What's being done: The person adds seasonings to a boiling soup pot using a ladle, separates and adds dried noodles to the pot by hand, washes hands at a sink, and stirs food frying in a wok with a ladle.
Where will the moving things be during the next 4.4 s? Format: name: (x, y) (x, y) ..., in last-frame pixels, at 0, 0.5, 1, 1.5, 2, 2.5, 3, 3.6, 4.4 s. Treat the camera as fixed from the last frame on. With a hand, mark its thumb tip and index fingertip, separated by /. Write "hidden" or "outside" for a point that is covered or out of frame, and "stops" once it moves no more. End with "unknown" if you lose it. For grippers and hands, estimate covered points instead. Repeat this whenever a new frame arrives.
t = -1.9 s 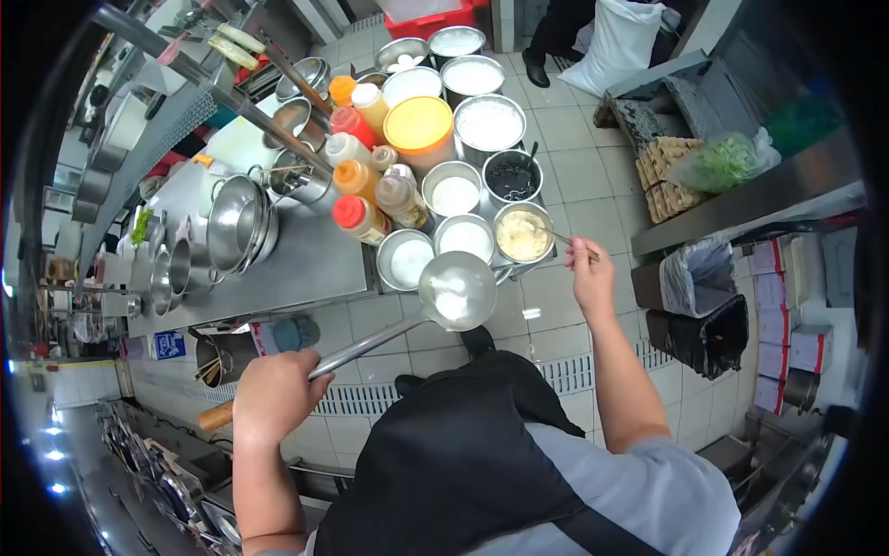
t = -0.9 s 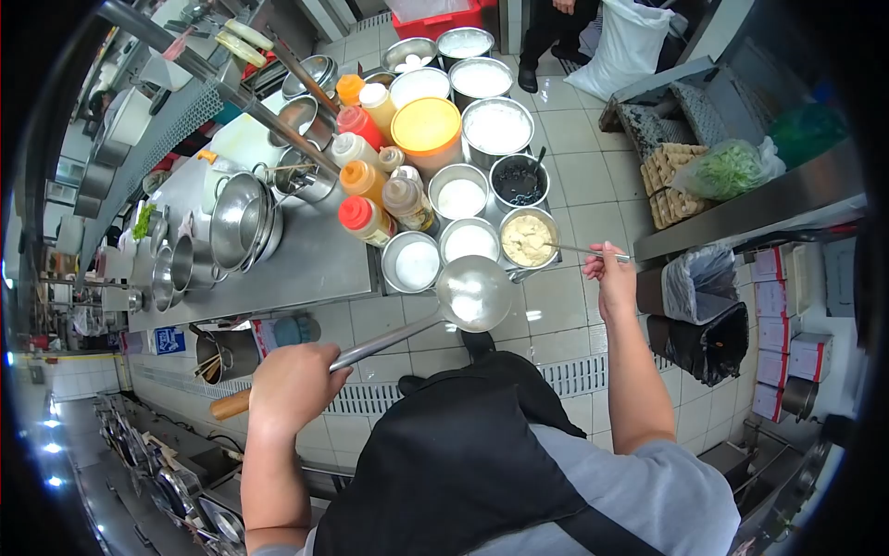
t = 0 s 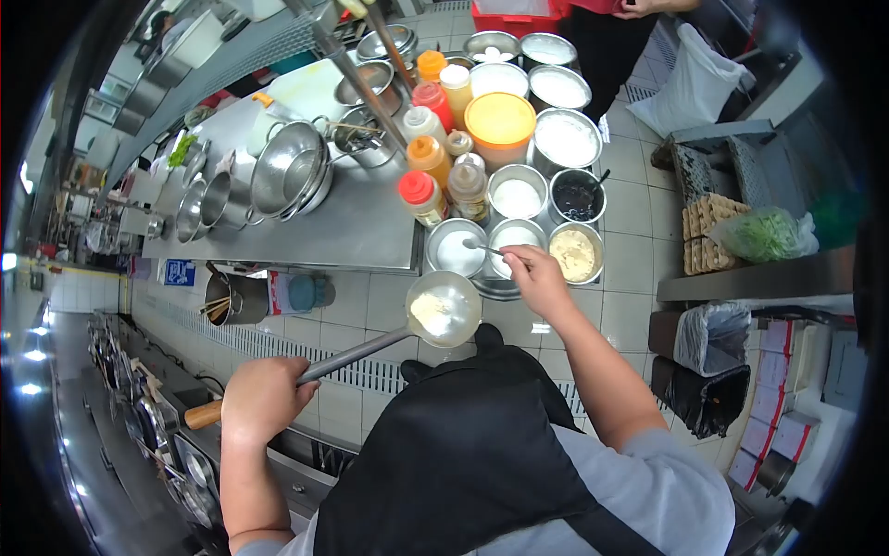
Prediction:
long steel ladle with wooden handle: (383, 341) (349, 357) (392, 308) (418, 311) (446, 314) (398, 342) (389, 335) (287, 468) outside
long metal seasoning spoon: (490, 250) (481, 254) (561, 242) (600, 275) (612, 271) (538, 258) (529, 254) hidden hidden
left hand: (315, 387)/(298, 382) (295, 406)/(281, 402) (328, 355)/(315, 349) unknown
right hand: (511, 255)/(508, 252) (508, 240)/(498, 247) (587, 236)/(578, 241) (623, 268)/(612, 275) (651, 268)/(632, 271) (558, 253)/(549, 257) (571, 241)/(555, 248) (378, 287)/(366, 267) outside

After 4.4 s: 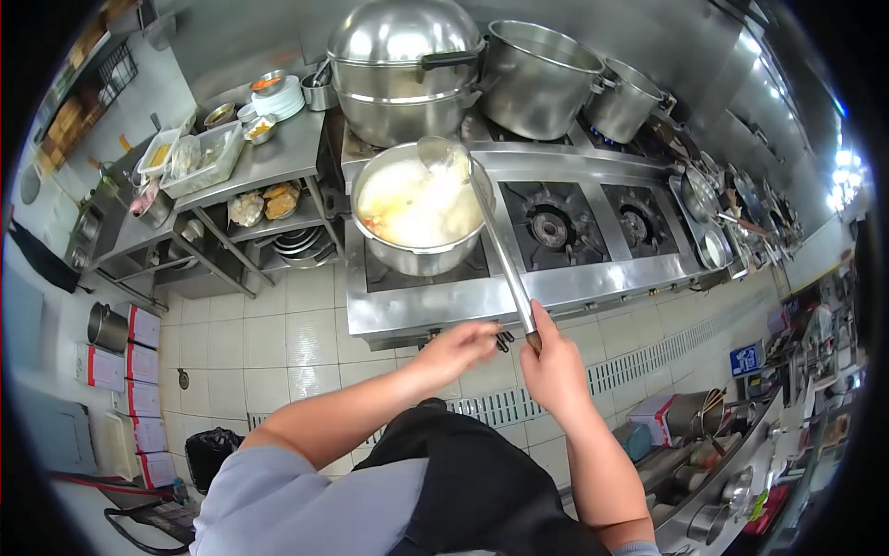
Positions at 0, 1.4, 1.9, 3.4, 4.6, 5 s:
long steel ladle with wooden handle: (489, 220) (432, 228) (469, 202) (442, 239) (472, 243) (640, 271)
left hand: (489, 339)/(495, 333) (326, 436)/(322, 437) (333, 423)/(329, 424) (336, 405)/(334, 407) (328, 407)/(325, 406) (395, 370)/(394, 370)
right hand: (532, 344)/(540, 301) (495, 269)/(486, 265) (528, 290)/(526, 265) (563, 323)/(540, 282) (501, 359)/(510, 338) (584, 408)/(580, 400)

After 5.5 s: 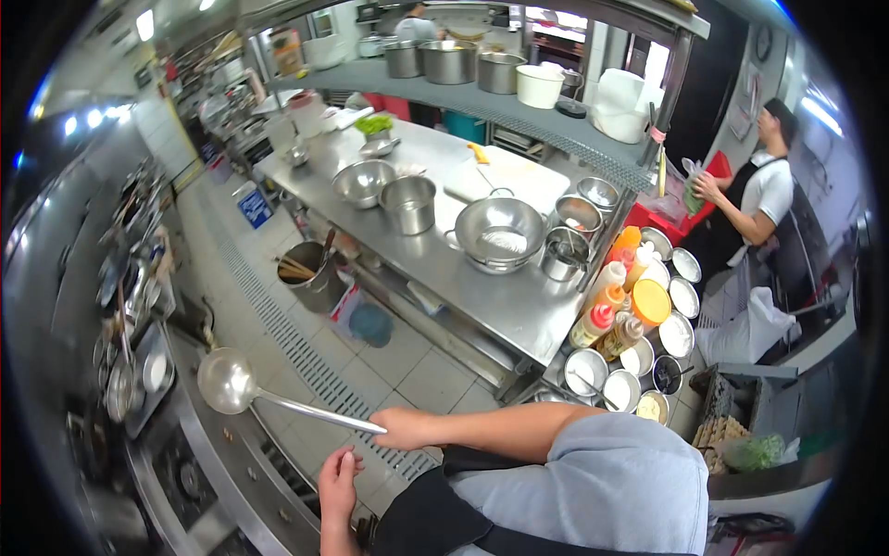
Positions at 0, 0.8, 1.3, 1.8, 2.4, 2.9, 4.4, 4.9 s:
long steel ladle with wooden handle: (288, 403) (381, 277) (445, 273) (437, 287) (396, 237) (560, 351) (520, 278) (450, 272)
small glass spice shaker: hidden hidden hidden hidden hidden hidden (412, 243) (377, 229)
left hand: (347, 455)/(352, 449) (346, 290)/(359, 284) (392, 312)/(402, 312) (388, 341)/(393, 337) (351, 285)/(368, 286) (572, 201)/(573, 195) (420, 246)/(412, 236) (382, 238)/(378, 225)
right hand: (378, 439)/(378, 434) (430, 331)/(448, 332) (443, 366)/(455, 379) (472, 374)/(483, 383) (412, 310)/(426, 324) (531, 444)/(534, 462) (550, 360)/(561, 366) (465, 358)/(467, 348)

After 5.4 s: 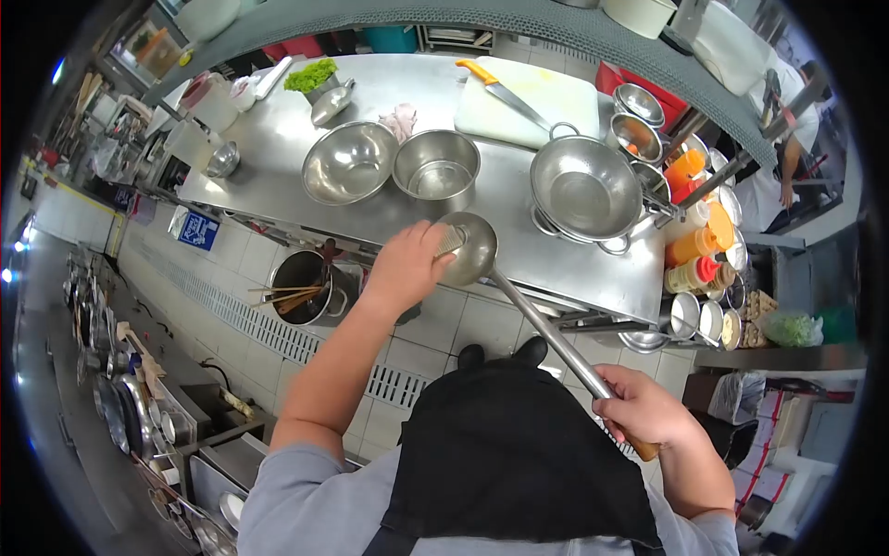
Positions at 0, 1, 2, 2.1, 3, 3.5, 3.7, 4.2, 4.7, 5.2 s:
long steel ladle with wooden handle: (518, 300) (505, 317) (478, 319) (480, 318) (488, 313) (488, 316) (493, 319) (548, 345) (622, 419) (653, 457)
small glass spice shaker: (446, 242) (422, 272) (417, 276) (425, 287) (424, 276) (411, 267) (416, 266) (468, 264) (576, 325) (650, 365)
left hand: (449, 266)/(449, 238) (424, 284)/(424, 256) (425, 296)/(415, 267) (426, 297)/(418, 269) (423, 293)/(421, 266) (408, 286)/(407, 258) (412, 285)/(411, 257) (464, 283)/(466, 252) (566, 339)/(582, 313) (639, 380)/(653, 357)
right hand: (598, 407)/(584, 392) (575, 408)/(561, 400) (553, 405)/(540, 398) (553, 403)/(541, 397) (558, 402)/(550, 398) (554, 406)/(537, 394) (556, 413)/(539, 399) (588, 447)/(575, 436) (620, 507)/(613, 497) (623, 536)/(620, 529)

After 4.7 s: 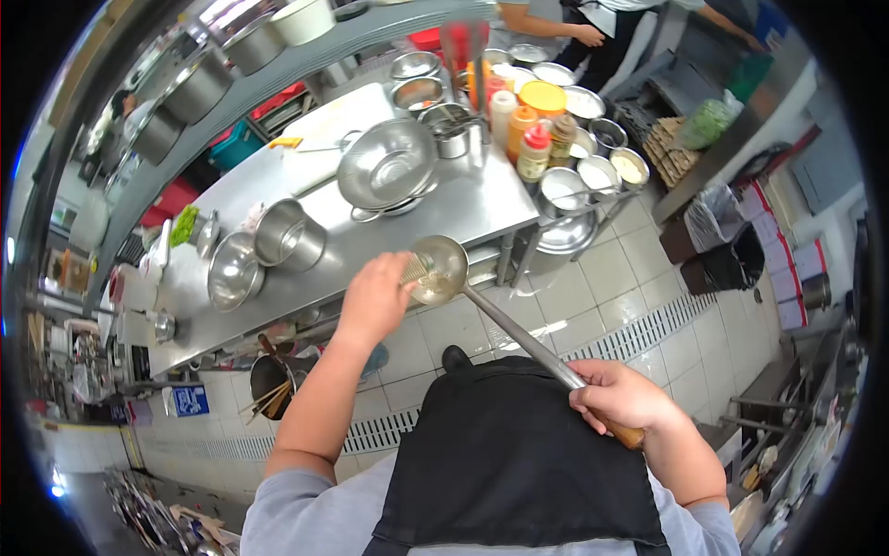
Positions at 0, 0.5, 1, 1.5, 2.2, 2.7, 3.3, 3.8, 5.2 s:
long steel ladle with wooden handle: (496, 314) (572, 326) (572, 319) (595, 321) (607, 329) (594, 325) (602, 353) (612, 374) (608, 376)
small glass spice shaker: (413, 270) (520, 252) (538, 263) (560, 248) (579, 223) (550, 259) (557, 259) (573, 274) (575, 291)
left hand: (414, 286)/(409, 257) (521, 271)/(517, 243) (535, 269)/(537, 241) (558, 264)/(564, 235) (573, 236)/(581, 209) (547, 261)/(558, 240) (551, 273)/(563, 248) (560, 284)/(575, 260) (570, 294)/(582, 269)
right hand: (573, 397)/(558, 391) (614, 423)/(607, 418) (599, 423)/(593, 422) (591, 434)/(587, 432) (599, 444)/(592, 424) (593, 438)/(585, 423) (587, 435)/(582, 438) (586, 444)/(580, 445) (585, 448)/(581, 451)

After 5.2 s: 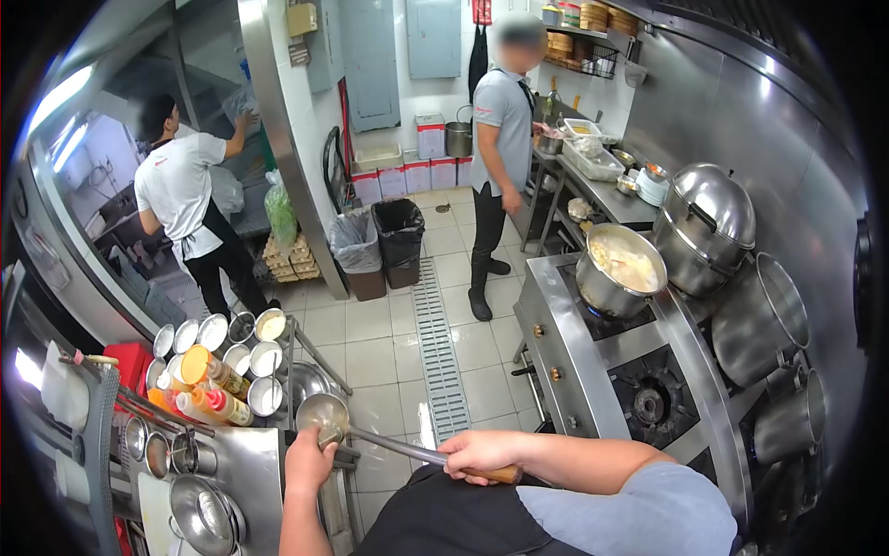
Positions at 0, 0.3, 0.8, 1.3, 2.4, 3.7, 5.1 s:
long steel ladle with wooden handle: (383, 442) (383, 434) (378, 432) (359, 433) (358, 432) (640, 281) (659, 280)
small glass spice shaker: (328, 436) (321, 427) (318, 425) (289, 415) (290, 411) (366, 425) (375, 439)
left hand: (328, 442)/(312, 424) (327, 440)/(312, 423) (323, 439)/(309, 422) (294, 424)/(277, 407) (296, 412)/(277, 403) (372, 438)/(357, 415) (378, 448)/(367, 426)
right hand: (448, 469)/(451, 472) (449, 464)/(453, 469) (441, 463)/(447, 466) (435, 461)/(427, 464) (435, 460)/(435, 460) (649, 304)/(649, 309) (666, 308)/(666, 309)

